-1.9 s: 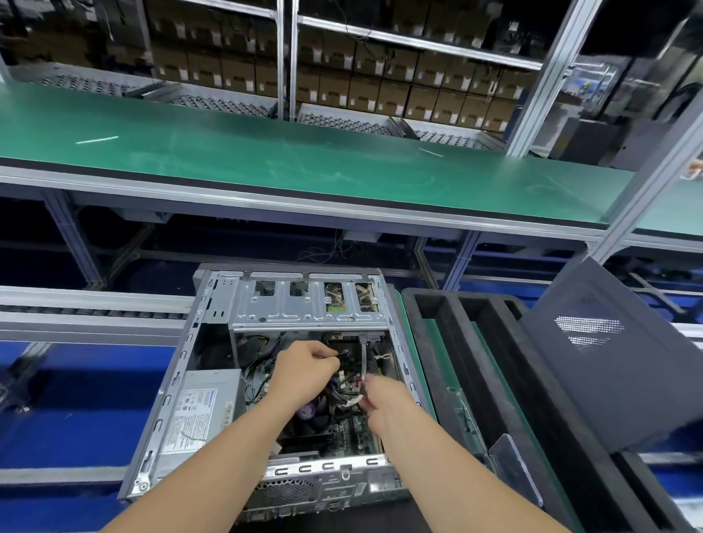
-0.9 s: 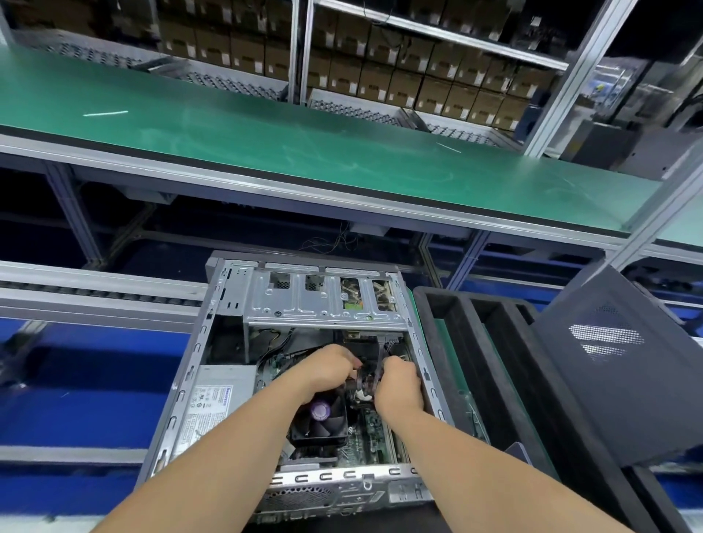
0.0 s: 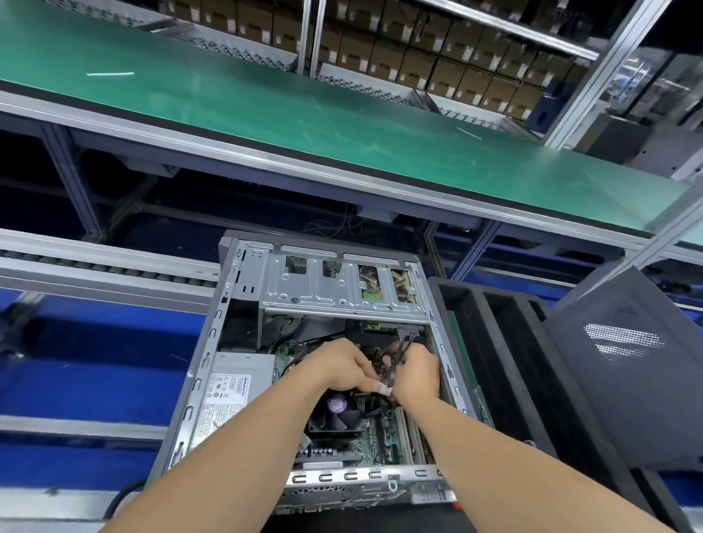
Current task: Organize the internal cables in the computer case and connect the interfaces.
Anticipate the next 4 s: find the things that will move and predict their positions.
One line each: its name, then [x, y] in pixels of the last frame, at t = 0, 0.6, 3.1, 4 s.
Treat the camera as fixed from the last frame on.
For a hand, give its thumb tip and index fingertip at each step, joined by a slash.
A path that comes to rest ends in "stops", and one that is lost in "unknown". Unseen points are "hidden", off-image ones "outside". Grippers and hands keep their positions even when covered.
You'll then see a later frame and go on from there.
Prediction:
black flat cable with white label: [390, 376] [395, 372] [399, 366] [408, 359]
left hand: [378, 386]/[376, 379] [388, 371]/[390, 368] [378, 362]/[368, 350] [394, 363]/[380, 365]
right hand: [410, 367]/[395, 365] [414, 372]/[401, 371] [380, 368]/[377, 356] [404, 386]/[388, 382]

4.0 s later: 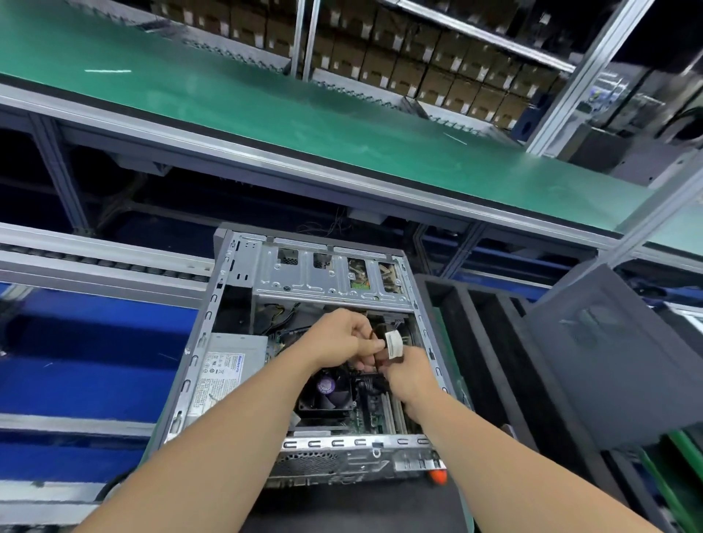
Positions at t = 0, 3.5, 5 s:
black flat cable with white label: [393, 344] [385, 360] [394, 354]
left hand: [379, 346]/[366, 347] [326, 340]/[329, 336] [381, 328]/[379, 327]
right hand: [389, 370]/[374, 366] [375, 364]/[389, 356] [372, 372]/[372, 364]

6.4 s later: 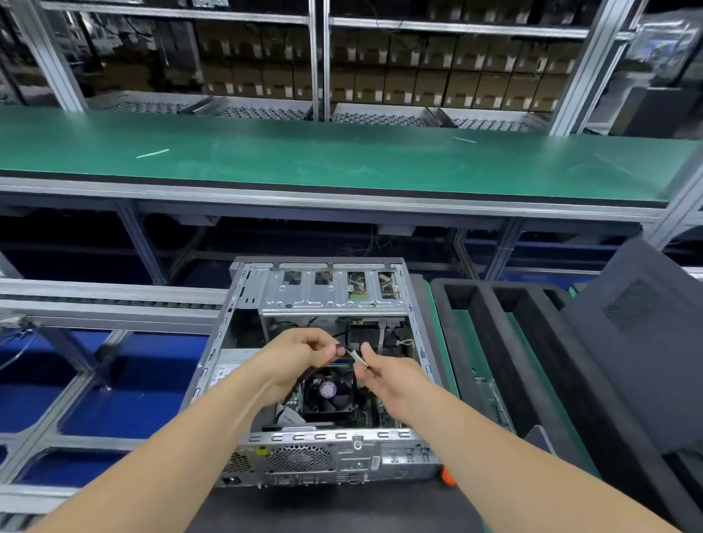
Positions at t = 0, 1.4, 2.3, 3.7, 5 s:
black flat cable with white label: [358, 357] [366, 370] [373, 370] [402, 381] [403, 383]
left hand: [334, 354]/[338, 357] [369, 363]/[367, 368] [376, 376]/[373, 368] [336, 342]/[343, 344] [342, 335]/[342, 340]
right hand: [360, 348]/[359, 361] [387, 403]/[388, 395] [387, 355]/[391, 351] [394, 357]/[381, 354] [392, 361]/[389, 359]

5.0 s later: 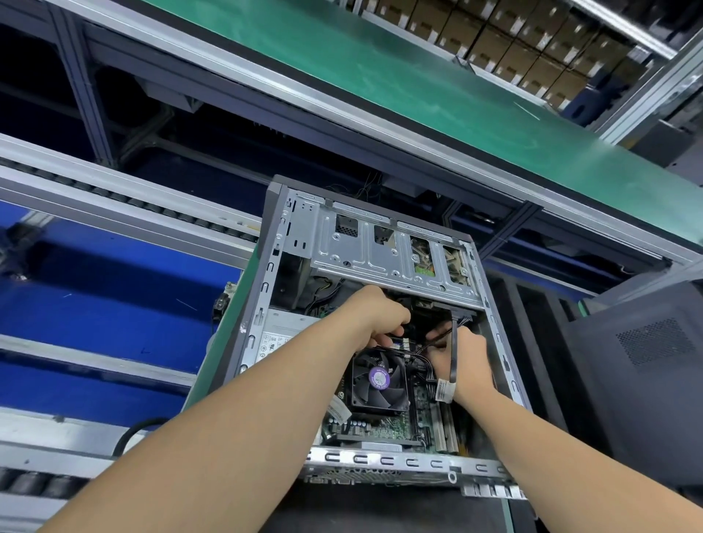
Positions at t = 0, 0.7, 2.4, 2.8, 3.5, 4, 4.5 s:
black flat cable with white label: [449, 380] [443, 383] [448, 386] [456, 370] [438, 308] [456, 313] [469, 325]
left hand: [402, 316]/[395, 319] [405, 317]/[399, 321] [461, 389]/[445, 381] [462, 367]/[455, 368] [434, 302]/[440, 301] [442, 307]/[455, 304] [471, 312]/[490, 316]
right hand: [442, 353]/[435, 349] [439, 350]/[427, 345] [460, 347]/[456, 349] [443, 360]/[438, 360] [443, 348]/[432, 343] [429, 353]/[430, 359] [448, 353]/[437, 347]

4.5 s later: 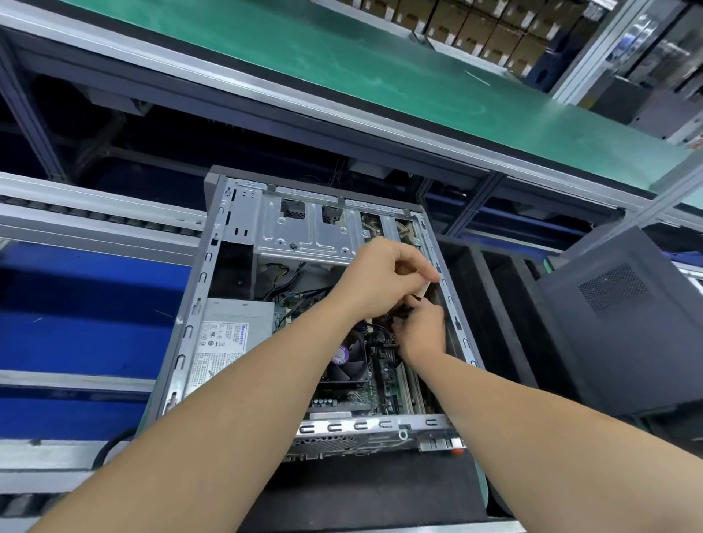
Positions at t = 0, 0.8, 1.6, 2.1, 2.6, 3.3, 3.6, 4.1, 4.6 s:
black flat cable with white label: [422, 291] [414, 283] [415, 287] [415, 287] [409, 288] [405, 308] [382, 338] [382, 357] [404, 321]
left hand: [418, 278]/[434, 278] [416, 271]/[422, 268] [419, 275]/[421, 273] [419, 277]/[422, 275] [414, 280]/[416, 274] [419, 290]/[421, 284] [393, 323]/[390, 308] [397, 339]/[394, 337] [427, 288]/[417, 319]
right hand: [408, 322]/[397, 317] [404, 320]/[401, 319] [401, 316]/[396, 313] [395, 326]/[391, 322] [409, 311]/[403, 315] [398, 344]/[399, 343] [399, 398]/[399, 384] [410, 395]/[416, 394] [365, 387]/[358, 390]

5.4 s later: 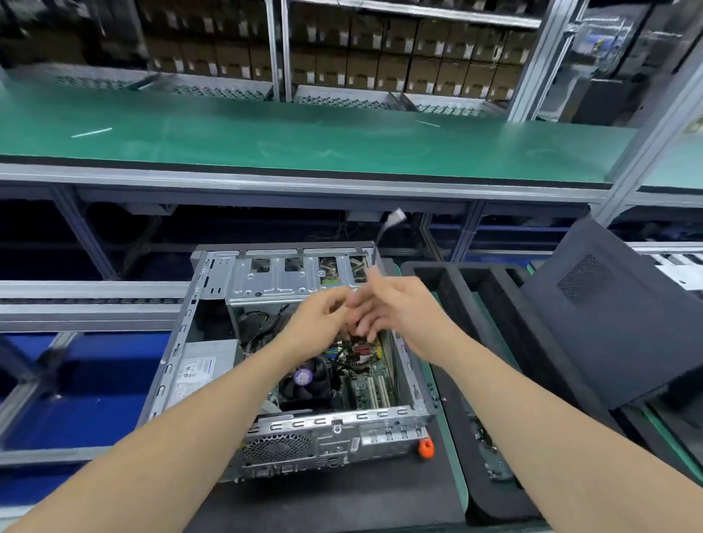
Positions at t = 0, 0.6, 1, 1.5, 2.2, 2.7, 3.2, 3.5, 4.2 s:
black flat cable with white label: [381, 233] [355, 318] [345, 313] [364, 322] [377, 330] stops
left hand: [359, 301]/[369, 308] [341, 318]/[338, 336] [344, 321]/[345, 327] [364, 333]/[354, 334] [305, 335]/[302, 338] [315, 336]/[303, 340] [334, 348]/[342, 348] [313, 352]/[335, 366] [302, 349]/[335, 361]
right hand: [363, 274]/[349, 305] [356, 302]/[362, 306] [364, 331]/[364, 320] [373, 330]/[362, 335] [375, 344]/[359, 340] [372, 346]/[360, 341] [373, 349]/[355, 345] [370, 344]/[362, 339] [368, 345]/[367, 336]

